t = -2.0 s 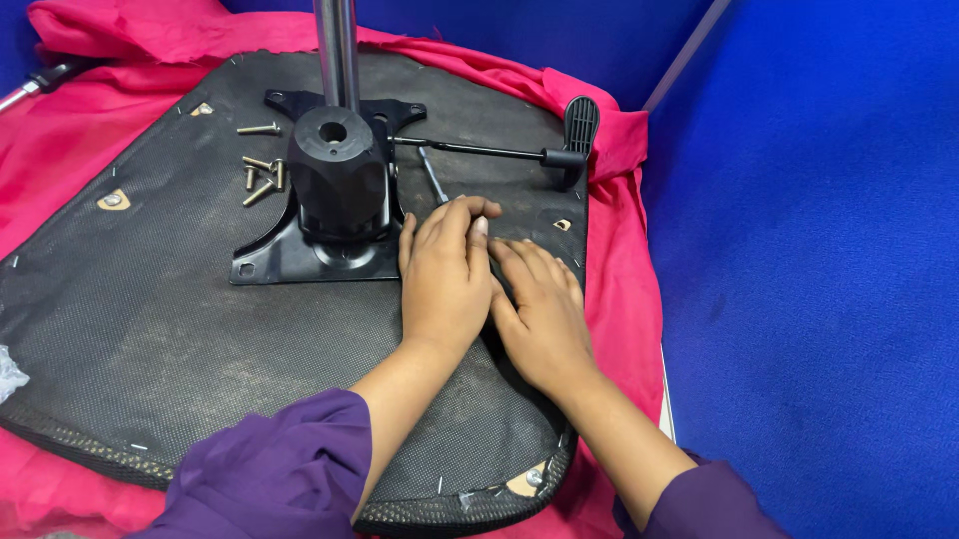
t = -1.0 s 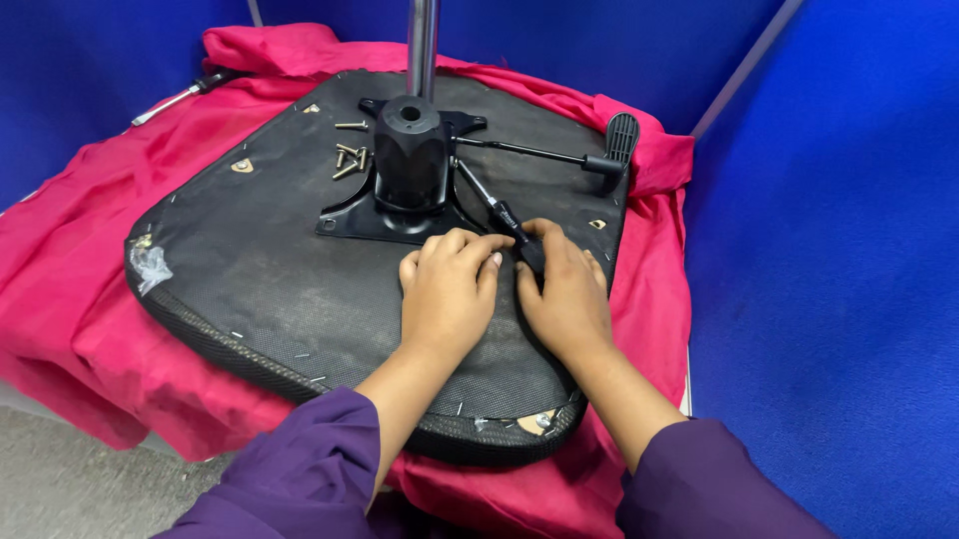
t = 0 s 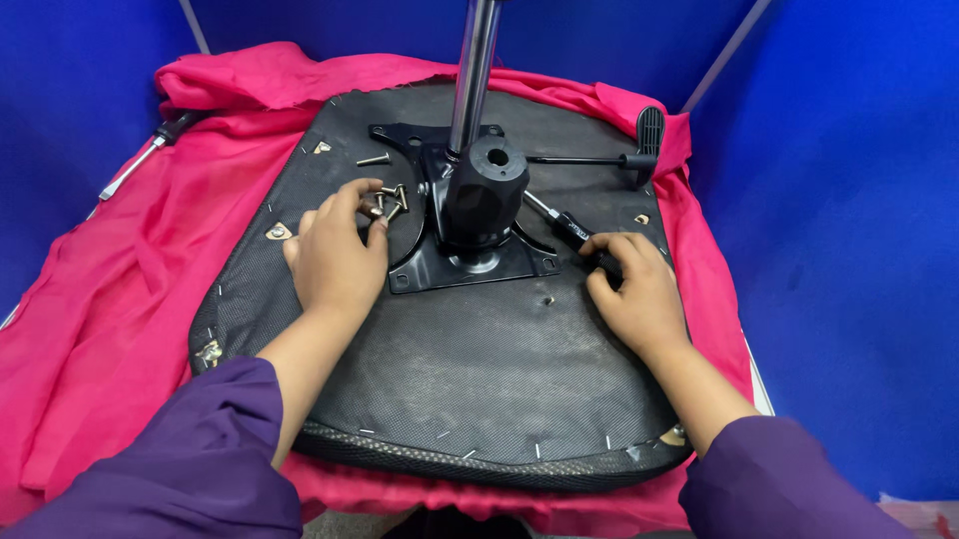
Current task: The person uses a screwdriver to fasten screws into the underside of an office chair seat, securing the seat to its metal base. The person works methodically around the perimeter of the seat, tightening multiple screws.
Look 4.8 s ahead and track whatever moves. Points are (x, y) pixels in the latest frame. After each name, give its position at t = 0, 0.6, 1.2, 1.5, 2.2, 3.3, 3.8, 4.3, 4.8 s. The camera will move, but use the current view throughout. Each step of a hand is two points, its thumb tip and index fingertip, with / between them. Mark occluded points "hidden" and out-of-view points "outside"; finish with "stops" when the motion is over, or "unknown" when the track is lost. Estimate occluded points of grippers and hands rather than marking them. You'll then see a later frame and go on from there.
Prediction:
black-handled screwdriver: (571, 229) (576, 233) (583, 227) (608, 208) (630, 210) (836, 304) (853, 339) (844, 348) (824, 343)
left hand: (381, 227)/(376, 189) (403, 225)/(394, 191) (403, 228)/(399, 201) (401, 226)/(395, 196) (384, 202)/(369, 175) (683, 447)/(668, 411) (684, 448)/(675, 424) (694, 447)/(671, 423) (695, 445)/(671, 423)
right hand: (596, 273)/(591, 248) (598, 272)/(594, 249) (601, 267)/(599, 244) (623, 252)/(624, 228) (638, 249)/(644, 227) (922, 199)/(906, 187) (929, 230)/(896, 211) (886, 256)/(864, 237) (849, 259)/(825, 235)

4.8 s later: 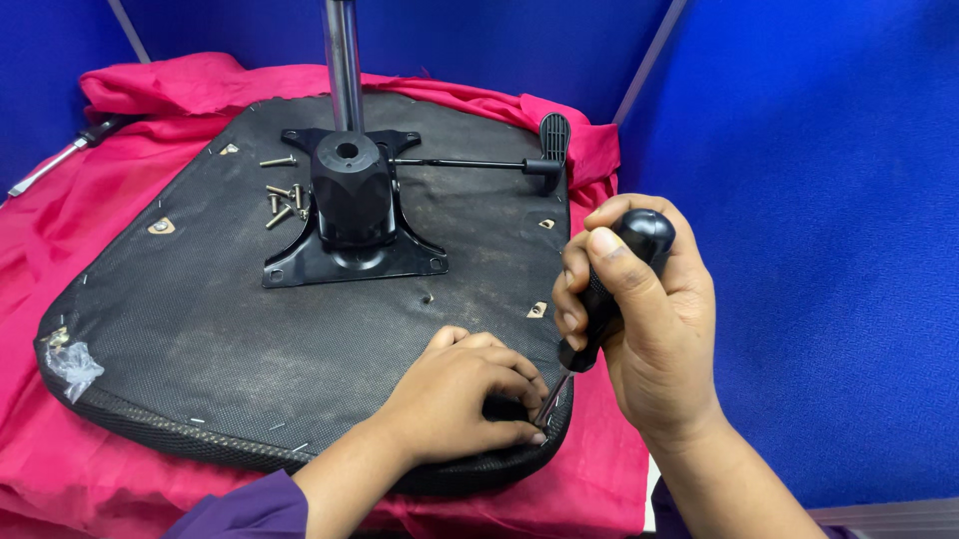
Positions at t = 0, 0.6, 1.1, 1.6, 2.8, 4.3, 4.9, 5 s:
black-handled screwdriver: (590, 323) (570, 319) (589, 324) (579, 326) (579, 331) (580, 323) stops
right hand: (606, 238)/(602, 219) (628, 213)/(562, 205) (647, 213)/(615, 196) (631, 213)/(597, 217) (603, 213)/(621, 207) (624, 206)/(622, 188) (673, 206)/(630, 199) (654, 198)/(621, 181)

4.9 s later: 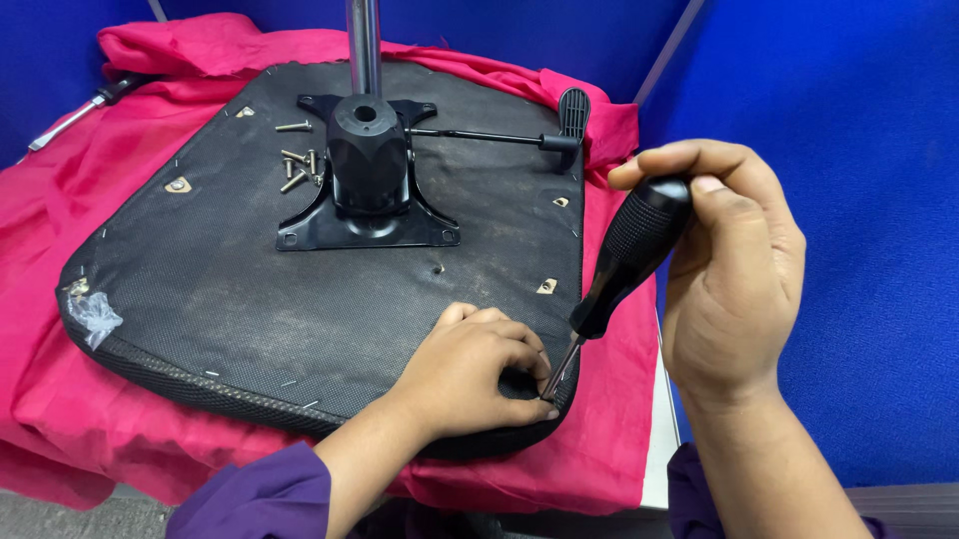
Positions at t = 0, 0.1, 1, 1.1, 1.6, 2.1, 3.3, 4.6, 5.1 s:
left hand: (547, 418)/(531, 395) (548, 420)/(533, 394) (536, 417)/(533, 393) (536, 413)/(540, 384) (534, 406)/(538, 381) (531, 404)/(537, 379) (533, 393)/(540, 377) stops
right hand: (709, 173)/(663, 165) (688, 164)/(653, 146) (638, 185)/(650, 157) (675, 183)/(675, 133) (675, 182)/(676, 145) (682, 180)/(656, 158) (713, 186)/(673, 175) (660, 179)/(650, 156) (689, 182)/(652, 153)

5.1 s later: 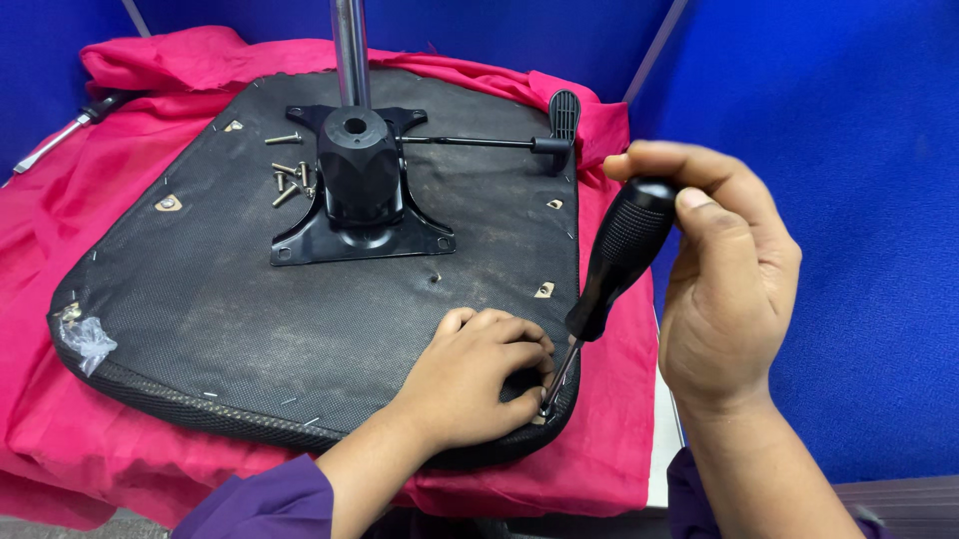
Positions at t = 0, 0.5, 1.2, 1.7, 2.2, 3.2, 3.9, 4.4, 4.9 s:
black-handled screwdriver: (599, 295) (602, 298) (605, 298) (609, 299) (609, 297) (653, 215) (459, 233) (531, 225) (531, 225)
left hand: (540, 399)/(544, 376) (538, 402)/(544, 379) (539, 401)/(543, 382) (537, 399)/(543, 381) (539, 400)/(543, 381) (512, 335)/(493, 255) (489, 337)/(483, 265) (511, 380)/(539, 346) (509, 403)/(525, 400)
right hand: (686, 188)/(649, 160) (645, 183)/(644, 158) (676, 184)/(654, 175) (654, 194)/(662, 171) (695, 193)/(683, 165) (778, 136)/(764, 112) (496, 332)/(487, 292) (535, 419)/(544, 361) (540, 422)/(538, 365)

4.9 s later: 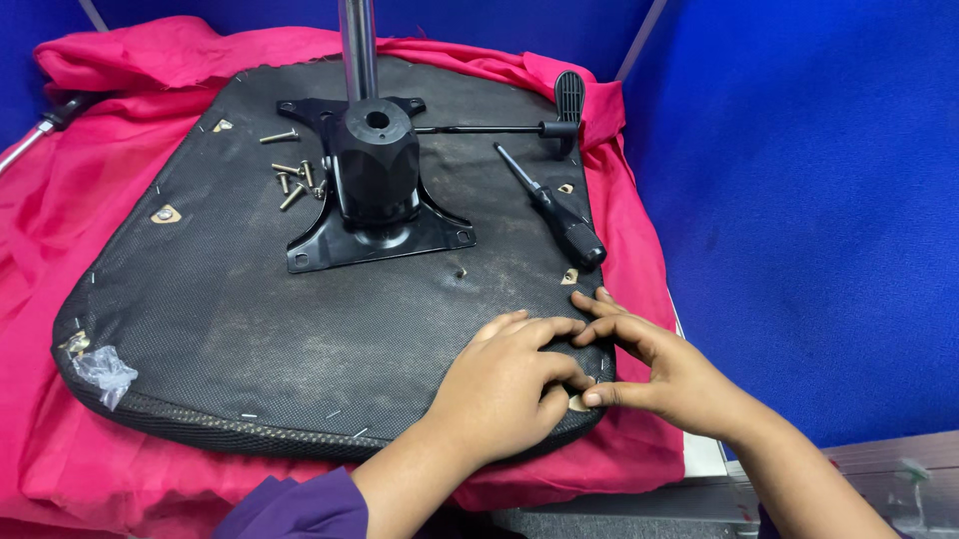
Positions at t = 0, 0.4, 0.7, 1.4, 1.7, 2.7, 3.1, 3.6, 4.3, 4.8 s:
silver screw: (586, 397) (583, 398) (581, 398) (580, 397) (582, 398) (598, 395) (610, 402) (611, 405) (605, 397) (608, 395)
left hand: (562, 389)/(576, 385) (561, 392)/(578, 384) (560, 392)/(560, 389) (555, 391)/(574, 381) (558, 394)/(567, 389) (552, 361)/(565, 340) (552, 356)/(562, 342) (554, 356)/(562, 343) (553, 355)/(557, 351) (553, 354)/(559, 351)
right hand: (588, 405)/(577, 350) (591, 408)/(579, 351) (592, 402)/(579, 355) (598, 419)/(585, 363) (599, 400)/(589, 364) (585, 410)/(604, 382) (596, 421)/(593, 379) (595, 410)/(601, 386) (600, 406)/(590, 384) (600, 412)/(592, 372)

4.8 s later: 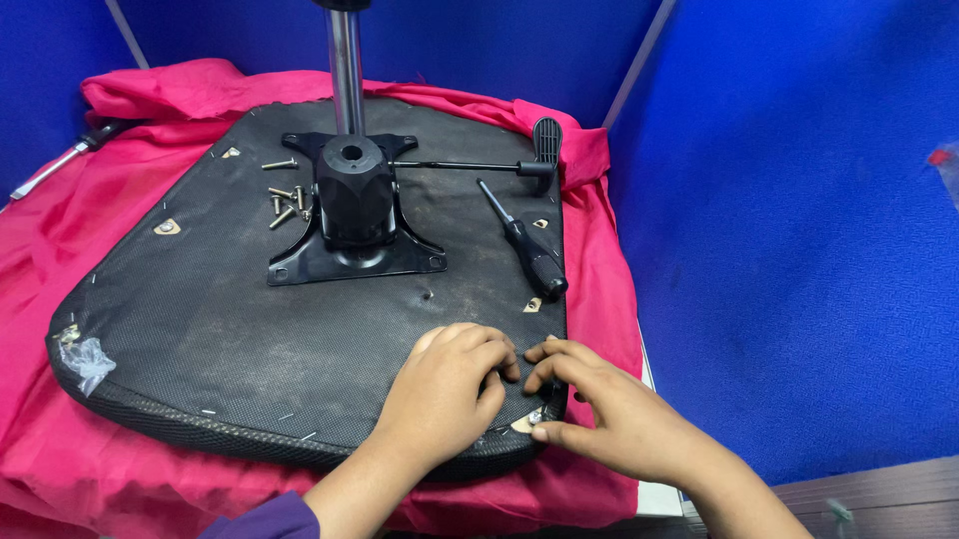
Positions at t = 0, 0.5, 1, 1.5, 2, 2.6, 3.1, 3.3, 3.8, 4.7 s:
right hand: (535, 437)/(533, 397) (529, 439)/(539, 410) (524, 433)/(527, 410) (525, 432)/(542, 412) (524, 439)/(518, 409) (534, 431)/(523, 416) (524, 435)/(527, 387) (521, 434)/(515, 402) (530, 430)/(529, 396) (521, 436)/(527, 391)

